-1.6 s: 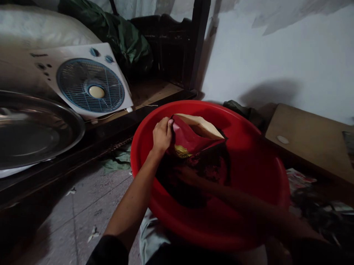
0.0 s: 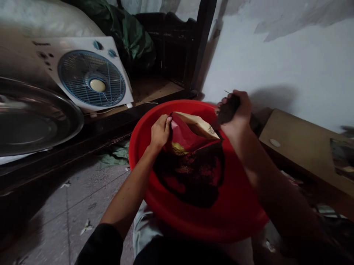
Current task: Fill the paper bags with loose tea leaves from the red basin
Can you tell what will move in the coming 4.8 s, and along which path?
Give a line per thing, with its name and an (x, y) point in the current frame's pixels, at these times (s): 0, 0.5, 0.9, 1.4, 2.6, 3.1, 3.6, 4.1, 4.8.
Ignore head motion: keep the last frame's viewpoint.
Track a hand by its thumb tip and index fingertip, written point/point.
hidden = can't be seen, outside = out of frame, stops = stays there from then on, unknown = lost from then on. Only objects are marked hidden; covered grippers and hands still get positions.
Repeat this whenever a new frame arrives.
right hand: (234, 91)/(232, 97) (227, 91)/(228, 106) unknown

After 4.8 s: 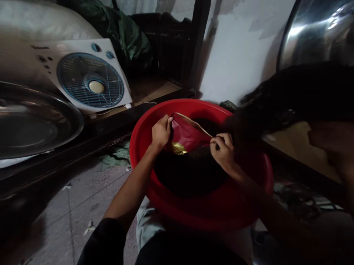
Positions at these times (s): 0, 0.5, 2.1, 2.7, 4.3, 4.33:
right hand: (216, 141)/(212, 143) (206, 150)/(204, 149) (216, 123)/(215, 122) (209, 154)/(210, 151) (204, 163)/(204, 158) (204, 160)/(204, 156)

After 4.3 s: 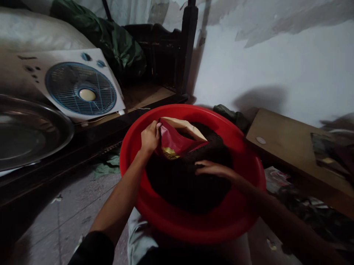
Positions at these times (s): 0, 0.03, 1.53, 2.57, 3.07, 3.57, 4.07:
left hand: (160, 123)/(160, 128) (160, 123)/(160, 129) (153, 118)/(152, 129) (155, 120)/(156, 128) stops
right hand: (197, 169)/(197, 164) (197, 166)/(197, 162) (191, 179)/(190, 174) (182, 130)/(179, 122) unknown

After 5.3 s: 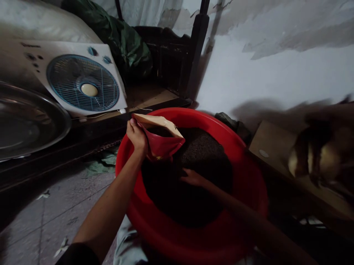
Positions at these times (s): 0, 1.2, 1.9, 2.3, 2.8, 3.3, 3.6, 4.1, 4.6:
maroon paper tea bag with gold label: (159, 137) (164, 139) (172, 141) (177, 147) (174, 152) (164, 161) (162, 166) (169, 167) (169, 169)
left hand: (131, 117)/(138, 127) (141, 118)/(145, 128) (148, 122)/(151, 126) (166, 129)/(163, 129) (163, 148)/(160, 149) (141, 155)/(151, 154) (133, 158)/(145, 155) (141, 161)/(152, 160) (146, 167)/(158, 164)
right hand: (180, 177)/(179, 172) (172, 128)/(170, 126) (188, 139)/(189, 139) (197, 137)/(199, 133) (190, 147)/(190, 147) (176, 160)/(181, 161) (174, 162)/(176, 160) (178, 159)/(176, 154) (178, 165)/(176, 170)

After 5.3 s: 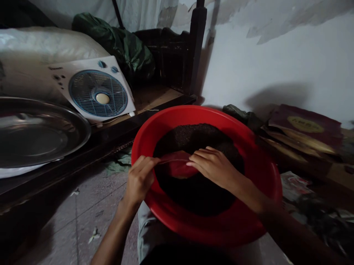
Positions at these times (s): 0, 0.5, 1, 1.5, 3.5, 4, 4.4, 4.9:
maroon paper tea bag with gold label: (177, 164) (181, 160) (183, 164) (185, 166) outside outside outside hidden
maroon paper tea bag with gold label: (305, 126) (305, 126) (305, 126) (305, 126) (305, 126) (305, 126) (315, 124) (184, 145)
left hand: (151, 165)/(165, 162) (164, 160)/(170, 161) (177, 164)/(180, 167) (167, 165)/(173, 165) (150, 163)/(150, 159) (167, 139)/(166, 136) (190, 141)/(190, 143) (176, 129)/(171, 129)
right hand: (188, 163)/(191, 167) (198, 156)/(192, 161) (195, 162)/(193, 170) (206, 162)/(203, 169) unknown

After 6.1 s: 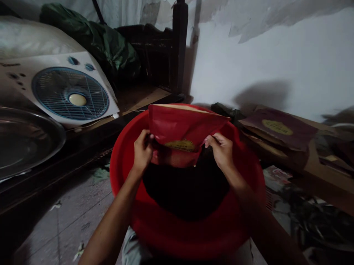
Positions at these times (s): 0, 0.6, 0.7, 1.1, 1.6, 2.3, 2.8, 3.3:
maroon paper tea bag with gold label: (181, 136) (187, 146) (192, 143) (191, 140) (178, 147) (171, 169) (163, 163) (168, 167)
left hand: (153, 136)/(155, 138) (166, 151)/(173, 143) (171, 154)/(174, 135) (182, 163)/(178, 136) (169, 155)/(171, 145) (165, 151)/(172, 146) (161, 145)/(167, 141) (169, 145)/(167, 151)
right hand: (207, 136)/(208, 144) (206, 143)/(203, 143) (205, 144)/(202, 141) (196, 145)/(194, 132) unknown

